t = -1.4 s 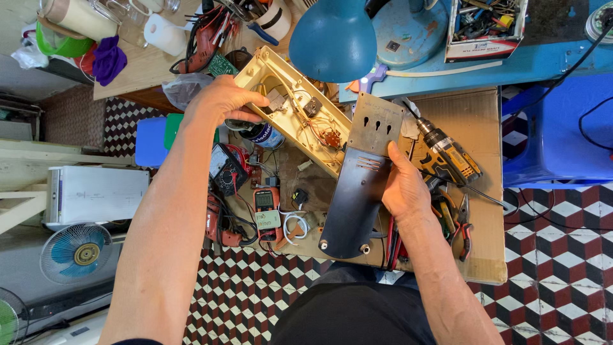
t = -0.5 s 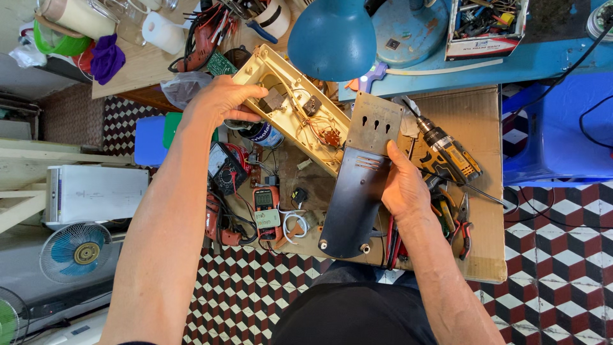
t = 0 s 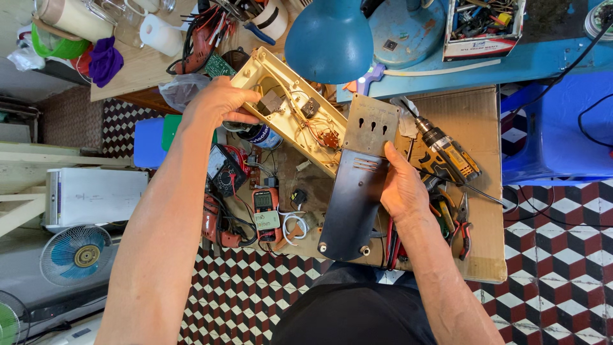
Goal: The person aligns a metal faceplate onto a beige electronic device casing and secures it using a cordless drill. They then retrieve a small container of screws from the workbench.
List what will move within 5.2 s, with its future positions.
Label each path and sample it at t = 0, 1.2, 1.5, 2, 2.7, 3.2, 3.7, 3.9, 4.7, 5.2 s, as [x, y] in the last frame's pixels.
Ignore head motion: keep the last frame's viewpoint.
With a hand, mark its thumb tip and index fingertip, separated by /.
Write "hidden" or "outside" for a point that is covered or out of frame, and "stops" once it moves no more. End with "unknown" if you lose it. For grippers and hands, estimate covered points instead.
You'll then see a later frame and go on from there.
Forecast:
beige plastic device casing: [295, 113] [296, 118] [292, 123] [283, 148] [274, 173] [286, 162] [293, 159] [296, 160] [296, 164] [298, 167]
metal faceplate with three keyholes: [372, 127] [370, 136] [366, 144] [342, 137] [288, 139] [355, 126] [371, 132] stops
black back cover panel: [352, 204] [355, 210] [364, 216] [373, 189] [333, 175] [371, 188] [385, 195] stops
left hand: [258, 96]/[248, 92] [260, 98]/[254, 90] [258, 111]/[242, 90] [260, 145]/[244, 118] [259, 162]/[249, 131] [259, 161]/[252, 131] [262, 158]/[255, 128] [265, 159]/[257, 129] [266, 162]/[258, 132] [267, 165]/[259, 135]
right hand: [391, 145]/[381, 137] [388, 152]/[379, 146] [388, 157]/[379, 153] [371, 137]/[365, 144] [312, 130]/[311, 135] [374, 130]/[371, 128] [391, 138]/[391, 135] stops

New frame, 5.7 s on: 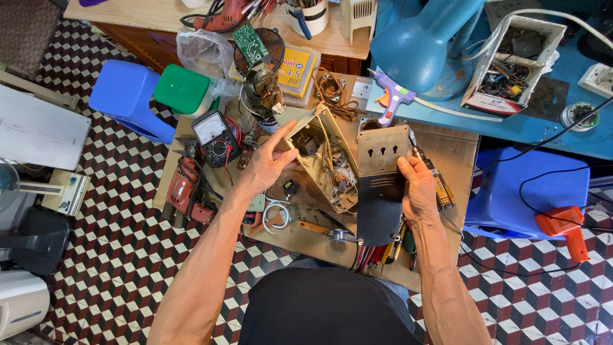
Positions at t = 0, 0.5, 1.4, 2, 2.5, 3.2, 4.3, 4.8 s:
beige plastic device casing: [326, 161] [326, 161] [312, 146] [310, 141] [306, 137] [320, 139] stops
metal faceplate with three keyholes: [383, 150] [385, 151] [343, 156] [332, 155] [334, 152] [340, 159] [359, 183] [353, 187]
black back cover panel: [380, 208] [382, 208] [367, 204] [357, 200] [357, 198] [363, 207] [388, 240] [387, 242]
left hand: [297, 152]/[294, 121] [302, 161]/[300, 132] [299, 164]/[296, 134] [299, 163]/[298, 134] [297, 160]/[295, 134] [294, 162]/[289, 143] [346, 206]/[344, 191] [338, 203]/[331, 187]
right hand: [402, 162]/[401, 158] [404, 162]/[403, 159] [368, 157]/[367, 155] [354, 154]/[354, 153] [357, 152]/[355, 151] [366, 161]/[365, 158] [388, 190]/[383, 179] [384, 193]/[379, 182]

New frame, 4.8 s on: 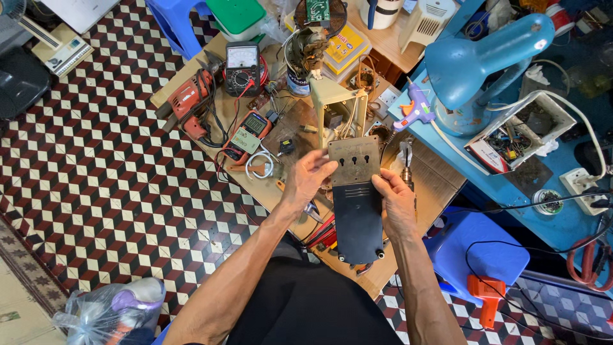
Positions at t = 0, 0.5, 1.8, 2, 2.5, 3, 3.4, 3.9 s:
metal faceplate with three keyholes: [353, 160] [352, 158] [344, 140] [357, 146] [358, 148] [355, 150] [350, 139] [352, 132]
black back cover panel: [358, 220] [359, 218] [350, 191] [348, 205] [356, 214] [361, 214] [357, 199] [355, 192]
left hand: [336, 163]/[335, 151] [350, 154]/[348, 135] [339, 155]/[337, 152] [351, 157]/[347, 160] [343, 146]/[339, 159] [343, 157]/[346, 150] [339, 147]/[342, 140] [340, 143]/[343, 133]
right hand: [377, 179]/[376, 170] [373, 176]/[371, 167] [380, 162]/[378, 153] [378, 163]/[373, 152] [379, 160]/[373, 161] [378, 156]/[372, 158] [373, 148]/[368, 152] [373, 144]/[367, 147]

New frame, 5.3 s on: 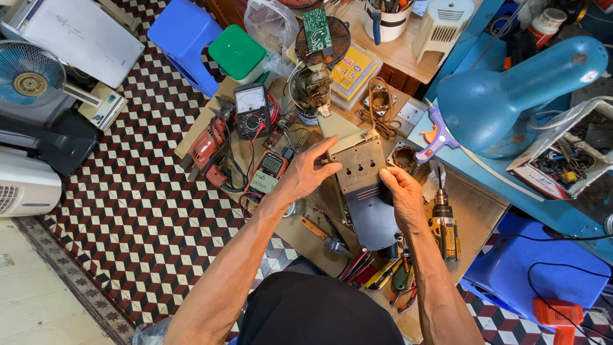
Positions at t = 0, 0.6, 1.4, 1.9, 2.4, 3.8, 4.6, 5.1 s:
beige plastic device casing: [347, 146] [346, 139] [348, 138] [352, 155] [355, 145] [351, 147] [334, 150] [337, 146]
metal faceplate with three keyholes: [360, 166] [356, 161] [355, 158] [350, 131] [348, 118] [348, 116] [330, 125] [334, 128]
black back cover panel: [374, 216] [368, 212] [368, 207] [360, 188] [360, 173] [357, 178] [340, 189] [348, 182]
left hand: [339, 167]/[335, 136] [338, 159]/[334, 139] [353, 147]/[347, 128] [346, 115]/[343, 105] [344, 99]/[342, 95] [335, 112]/[316, 95] [336, 143]/[327, 127] [340, 143]/[327, 122]
right hand: [385, 173]/[379, 173] [378, 169]/[379, 167] [376, 163]/[377, 165] [370, 143]/[375, 144] [388, 144]/[394, 139] [362, 131]/[357, 130] [347, 141]/[344, 139] [424, 223]/[418, 222]

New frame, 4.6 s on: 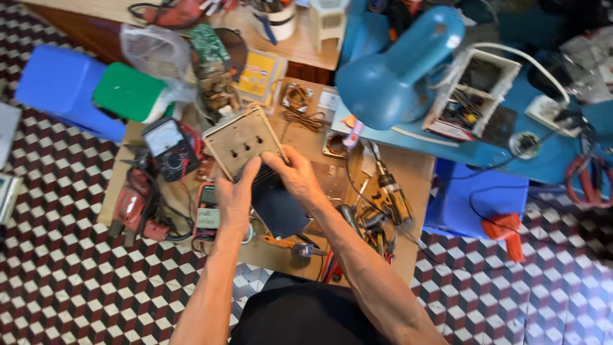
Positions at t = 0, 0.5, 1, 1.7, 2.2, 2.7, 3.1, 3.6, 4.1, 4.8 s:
beige plastic device casing: [259, 168] [260, 164] [260, 171] [252, 173] [242, 170] [241, 169] [238, 170] [247, 172] stops
metal faceplate with three keyholes: [245, 145] [249, 148] [253, 163] [249, 157] [243, 160] [244, 158] [244, 159] [253, 160] stops
black back cover panel: [279, 204] [284, 196] [281, 201] [264, 209] [260, 216] [259, 218] [259, 221] stops
left hand: [256, 164]/[243, 148] [260, 163]/[241, 143] [263, 175]/[245, 159] [253, 172]/[226, 149] [251, 172]/[220, 147] [252, 174]/[225, 148] [253, 175]/[222, 150] [261, 177]/[223, 152] stops
right hand: [268, 156]/[266, 152] [368, 201]/[363, 201] [358, 182]/[360, 179] [340, 181]/[339, 178] [252, 142]/[251, 139] [253, 140]/[252, 138] [249, 142]/[251, 141] [250, 144]/[256, 143] [245, 145]/[255, 145] [251, 140]/[257, 140]

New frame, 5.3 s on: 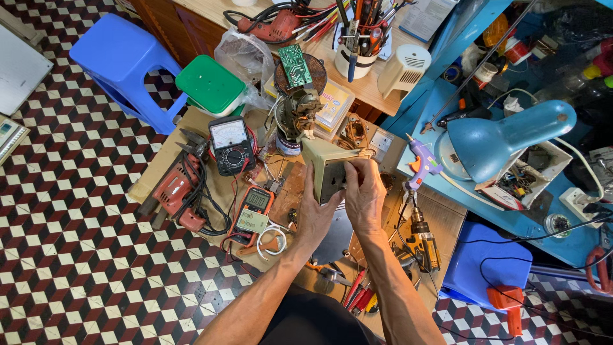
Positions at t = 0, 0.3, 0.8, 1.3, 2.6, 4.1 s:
metal faceplate with three keyholes: [335, 178] [335, 179] [336, 180] [319, 180] [335, 179] [337, 179]
black back cover panel: [333, 238] [334, 237] [334, 239] [327, 240] [344, 225] [338, 227]
left hand: [344, 193]/[312, 162] [344, 196]/[313, 163] [343, 196]/[312, 163] [330, 193]/[313, 169] [341, 192]/[324, 173] [343, 194]/[311, 167]
right hand: [349, 165]/[352, 165] [348, 166]/[352, 165] [348, 169]/[353, 165] [338, 163]/[344, 163] [361, 224]/[368, 222] [365, 169]/[365, 166]

